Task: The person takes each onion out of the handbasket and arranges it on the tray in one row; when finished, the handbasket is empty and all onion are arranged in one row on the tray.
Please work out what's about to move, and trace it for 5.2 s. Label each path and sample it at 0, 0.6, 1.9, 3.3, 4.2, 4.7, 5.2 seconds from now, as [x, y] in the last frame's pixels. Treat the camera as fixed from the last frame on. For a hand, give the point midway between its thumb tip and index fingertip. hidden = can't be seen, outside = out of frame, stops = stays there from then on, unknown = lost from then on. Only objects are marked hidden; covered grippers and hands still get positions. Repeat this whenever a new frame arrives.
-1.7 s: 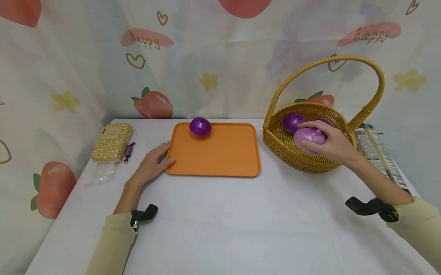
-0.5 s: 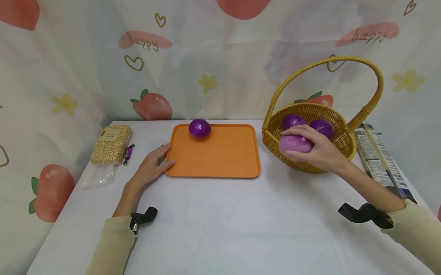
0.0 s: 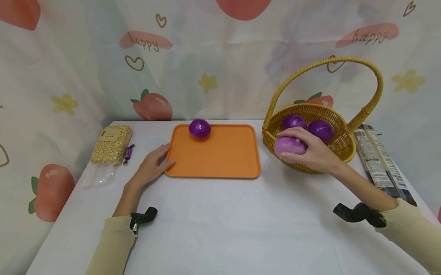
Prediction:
pale purple onion: [290, 147] [284, 146] [265, 142] [248, 132] [244, 129] [243, 125] [236, 123]
right hand: [287, 145] [282, 145] [263, 141] [246, 130] [245, 127] [244, 121] [236, 119]

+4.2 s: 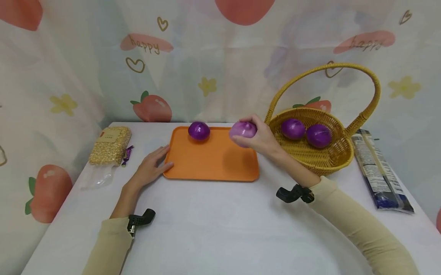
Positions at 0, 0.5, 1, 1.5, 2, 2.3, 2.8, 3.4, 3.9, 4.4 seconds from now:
pale purple onion: [243, 132] [242, 128] [235, 125] [232, 125] [230, 126] [230, 128] [231, 130] stops
right hand: [244, 129] [243, 123] [235, 121] [233, 122] [230, 126] [230, 128] [231, 128] stops

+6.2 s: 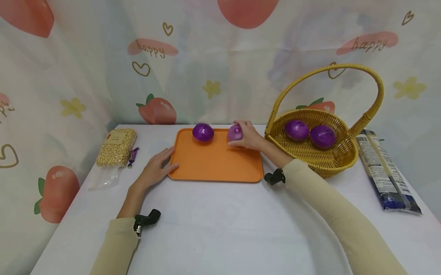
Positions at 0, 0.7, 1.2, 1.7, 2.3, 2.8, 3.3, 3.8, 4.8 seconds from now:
right hand: [239, 132] [246, 135] [277, 147] [298, 144] [310, 140] [314, 136] [308, 135] [304, 132] [302, 124]

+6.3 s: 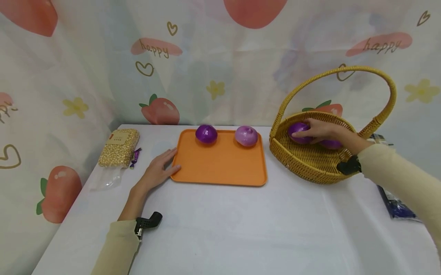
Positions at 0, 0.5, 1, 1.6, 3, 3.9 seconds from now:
dark purple onion: [300, 133] [300, 133] [299, 132] [299, 131] [308, 115] [313, 121]
right hand: [303, 130] [301, 132] [300, 131] [299, 130] [304, 109] [309, 112]

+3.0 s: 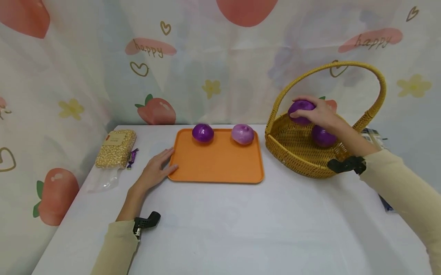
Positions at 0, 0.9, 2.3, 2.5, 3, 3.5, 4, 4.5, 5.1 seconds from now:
dark purple onion: [302, 112] [307, 117] [304, 128] [304, 129] [296, 131] [284, 130] [269, 130] [249, 132] [222, 137]
right hand: [298, 106] [303, 109] [301, 122] [301, 122] [292, 124] [282, 122] [266, 124] [247, 127] [219, 134]

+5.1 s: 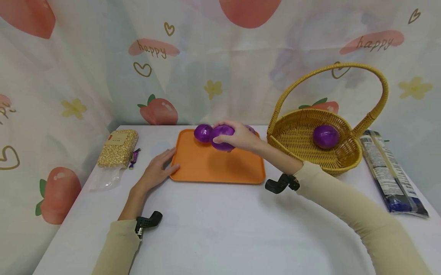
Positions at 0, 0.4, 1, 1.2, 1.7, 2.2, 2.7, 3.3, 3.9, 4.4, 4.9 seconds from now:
dark purple onion: [224, 137] [214, 140] [208, 145] [207, 147] [206, 148] [205, 152] stops
right hand: [222, 134] [211, 136] [206, 142] [205, 145] [204, 147] [204, 150] stops

